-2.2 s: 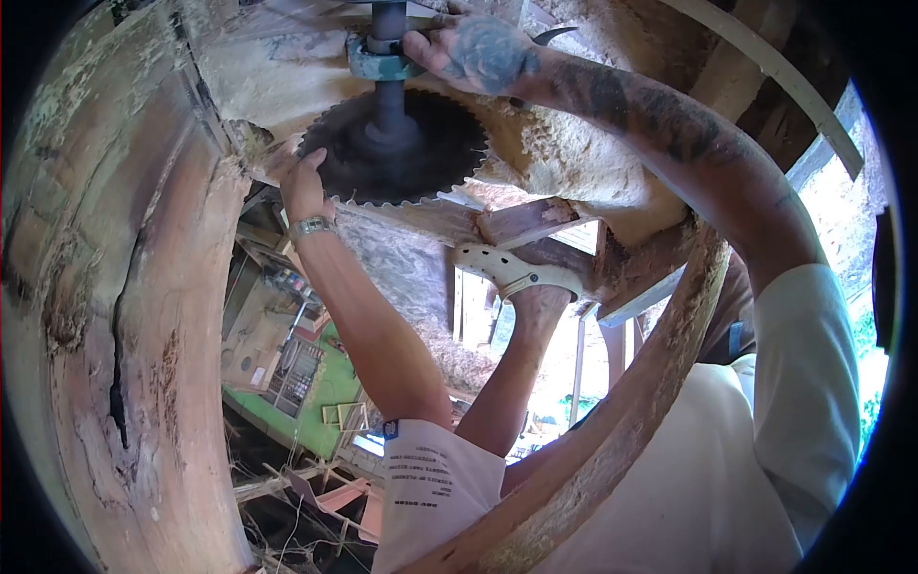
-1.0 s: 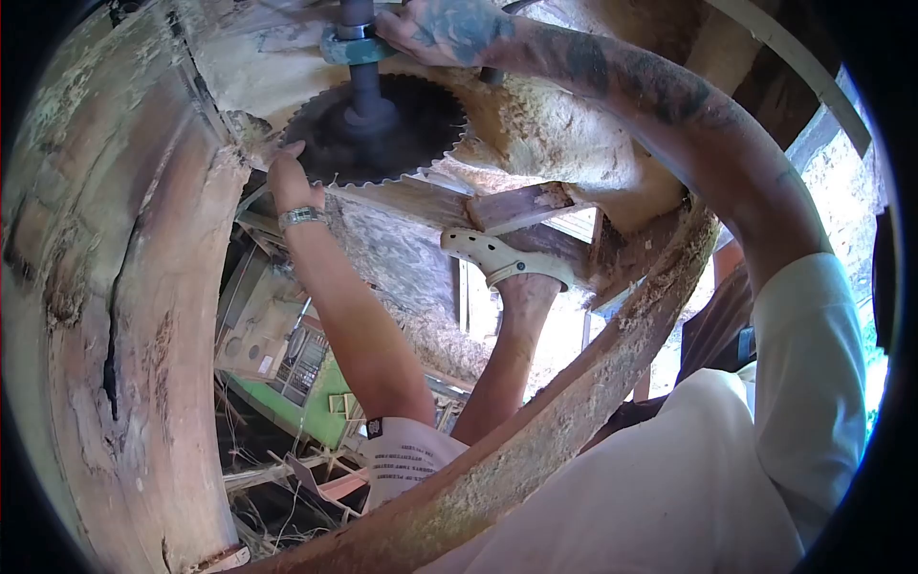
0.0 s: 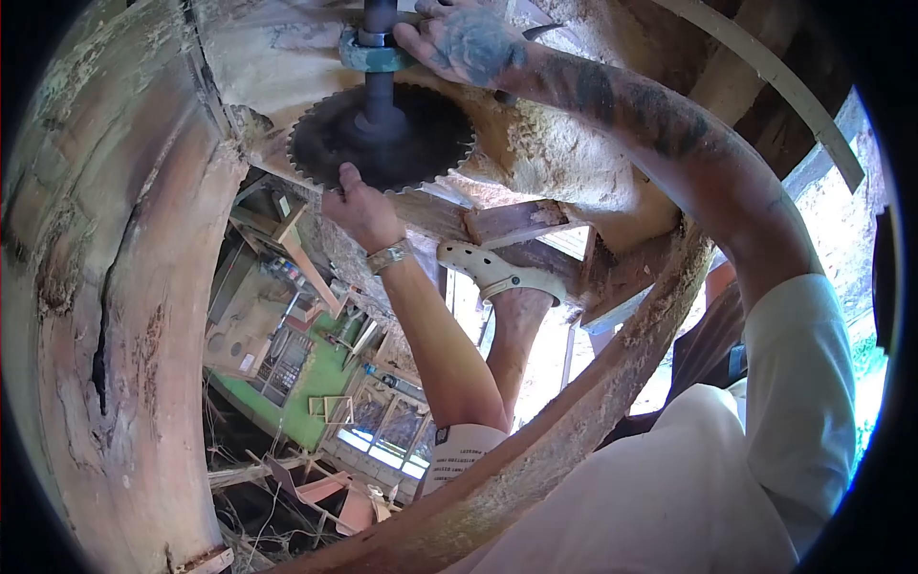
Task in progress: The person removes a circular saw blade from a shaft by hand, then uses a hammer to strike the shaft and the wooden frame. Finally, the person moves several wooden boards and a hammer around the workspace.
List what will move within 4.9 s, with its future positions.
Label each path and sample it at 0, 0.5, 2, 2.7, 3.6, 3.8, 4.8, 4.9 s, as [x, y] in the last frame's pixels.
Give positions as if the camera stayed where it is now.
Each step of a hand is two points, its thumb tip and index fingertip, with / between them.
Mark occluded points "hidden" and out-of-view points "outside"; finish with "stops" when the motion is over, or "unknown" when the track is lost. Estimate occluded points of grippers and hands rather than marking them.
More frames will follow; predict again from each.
left hand: [342, 161]/[355, 175] [318, 151]/[318, 161] [340, 160]/[347, 172] [325, 157]/[330, 159] [330, 162]/[338, 176] [313, 155]/[331, 179] [309, 150]/[318, 159] [307, 150]/[317, 160]
right hand: [413, 47]/[409, 25] [418, 53]/[423, 36] [414, 64]/[422, 33] [416, 10]/[413, 3] [433, 1]/outside [427, 8]/[416, 3] [416, 56]/[419, 36] [403, 64]/[411, 47]

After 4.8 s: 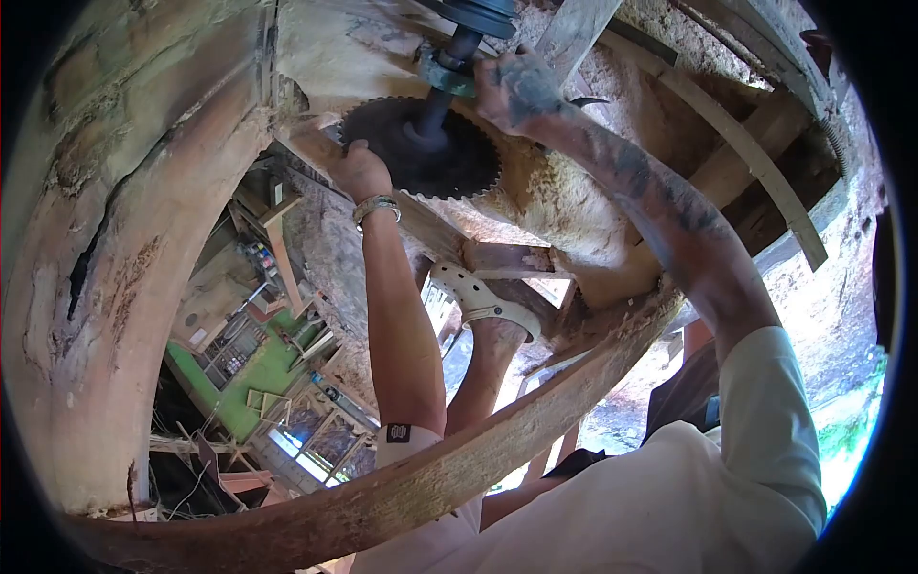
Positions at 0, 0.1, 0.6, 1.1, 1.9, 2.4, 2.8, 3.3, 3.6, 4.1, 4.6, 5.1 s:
left hand: [360, 138]/[361, 150] [358, 137]/[361, 150] [357, 134]/[354, 144] [357, 144]/[349, 139] [357, 144]/[341, 135] [357, 141]/[352, 142] [356, 143]/[336, 134] [356, 146]/[340, 135] [357, 146]/[340, 136] [354, 143]/[340, 138] [356, 142]/[342, 136] [357, 133]/[353, 143]
right hand: [483, 90]/[491, 74] [469, 93]/[480, 81] [462, 87]/[467, 86] [482, 68]/[473, 74] [478, 76]/[465, 98] [468, 98]/[469, 78] [473, 83]/[473, 87] [494, 108]/[478, 86] [482, 77]/[487, 107] [462, 108]/[472, 87] [476, 108]/[491, 99] [478, 84]/[491, 108]

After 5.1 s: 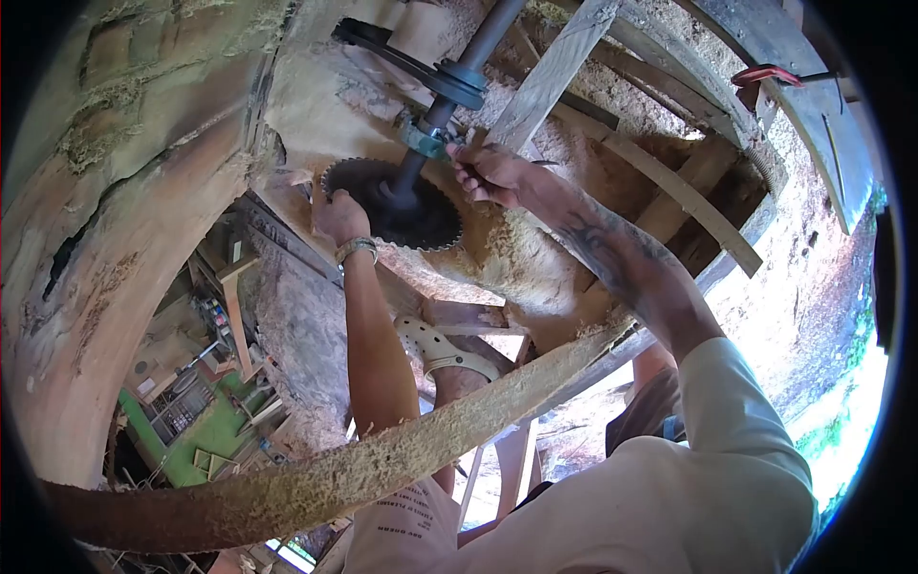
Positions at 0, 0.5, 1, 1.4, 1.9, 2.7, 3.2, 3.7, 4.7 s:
left hand: [340, 185]/[334, 195] [337, 193]/[327, 190] [338, 186]/[336, 198] [340, 186]/[341, 200] [341, 189]/[344, 202] [339, 189]/[337, 197] [331, 176]/[324, 177] [341, 186]/[335, 196] [350, 199]/[346, 207]
right hand: [452, 147]/[462, 168] [443, 150]/[453, 158] [452, 152]/[455, 149] [453, 148]/[448, 163] [440, 142]/[442, 147] [447, 165]/[459, 159] [473, 170]/[477, 171] [470, 163]/[469, 163] [458, 148]/[460, 138]

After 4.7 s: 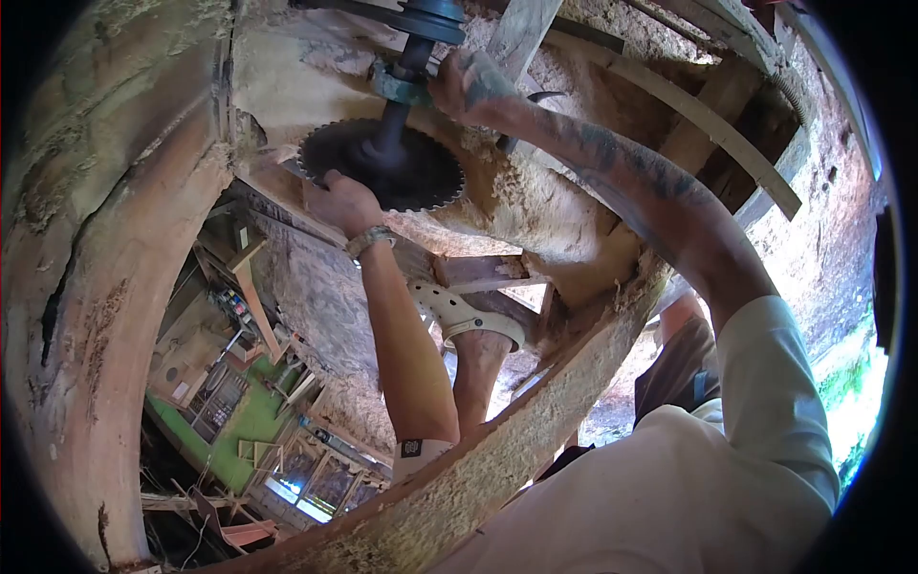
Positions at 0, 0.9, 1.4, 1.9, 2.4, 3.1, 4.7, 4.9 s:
small metal hex key: hidden [437, 86] [449, 66] [446, 88] [451, 93] [441, 85] [439, 82] [435, 78]
left hand: [327, 170]/[327, 178] [422, 89]/[432, 71] [430, 87]/[441, 80] [429, 90]/[440, 81] [438, 87]/[439, 79] [435, 87]/[439, 76] [310, 147]/[309, 156] [311, 146]/[309, 155]
right hand: [444, 91]/[444, 79] [435, 96]/[437, 91] [455, 93]/[466, 67] [451, 114]/[456, 99] [465, 116]/[471, 94] [448, 109]/[455, 102] [442, 99]/[436, 101] [448, 85]/[456, 109]

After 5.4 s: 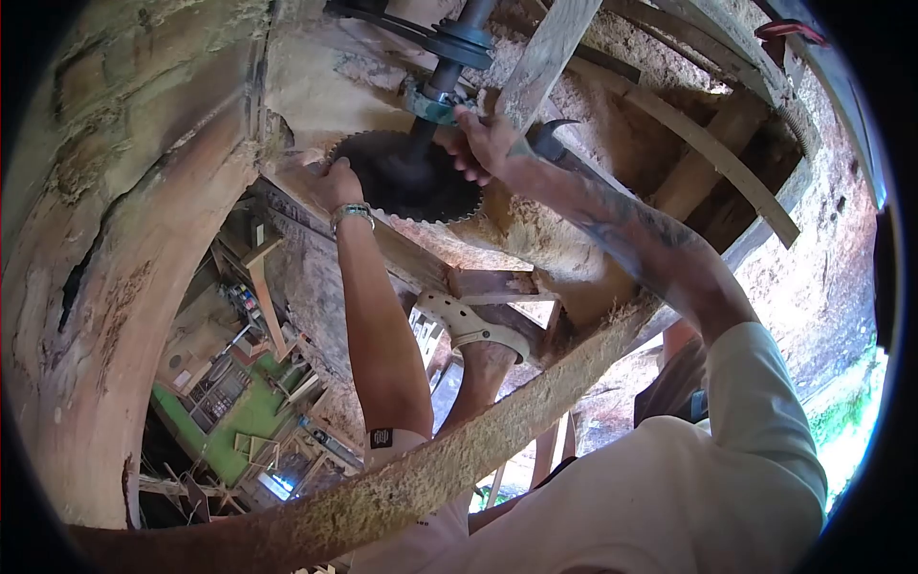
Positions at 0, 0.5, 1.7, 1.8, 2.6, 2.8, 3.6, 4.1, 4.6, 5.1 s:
right hand: [454, 116]/[456, 135] [460, 120]/[477, 122] [476, 115]/[480, 95] [484, 126]/[470, 104] [468, 122]/[482, 116] [467, 123]/[482, 118] [465, 123]/[475, 111] [467, 105]/[463, 138] [487, 128]/[474, 108] [474, 118]/[477, 109]

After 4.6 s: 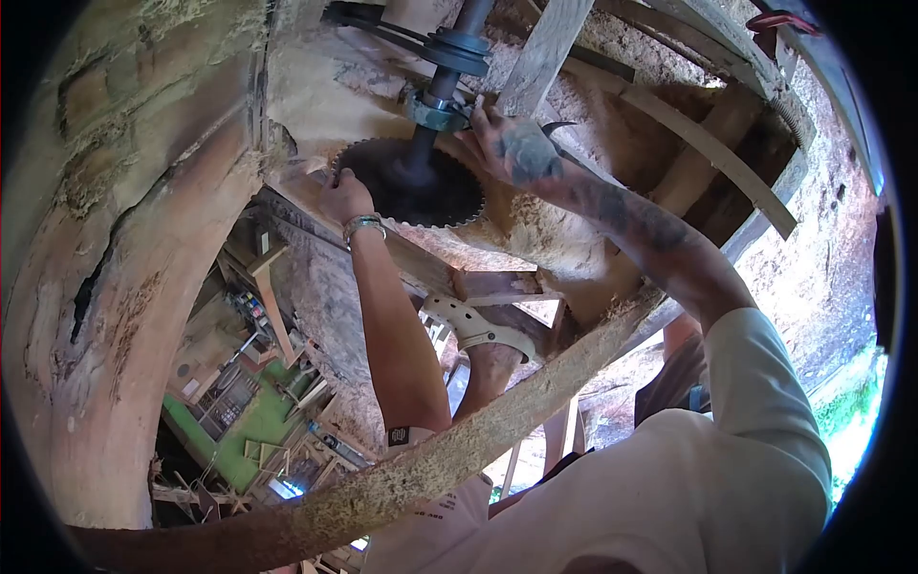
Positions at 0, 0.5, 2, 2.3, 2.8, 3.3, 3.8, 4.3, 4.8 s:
small metal hex key: [465, 115] [461, 109] [510, 107] [511, 107] [504, 98] [490, 104] [466, 102] [485, 100] [509, 109]
left hand: [344, 168]/[342, 175] [344, 165]/[342, 173] [448, 214]/[417, 216] [449, 210]/[412, 216] [359, 182]/[352, 188] [398, 199]/[399, 212] [377, 190]/[383, 202] [460, 219]/[477, 222] [433, 96]/[433, 94]
right hand: [486, 133]/[473, 114] [473, 124]/[476, 114] [531, 126]/[533, 130] [530, 123]/[534, 126] [528, 116]/[526, 101] [507, 109]/[508, 100] [475, 107]/[473, 99] [504, 102]/[503, 100] [522, 107]/[520, 107]

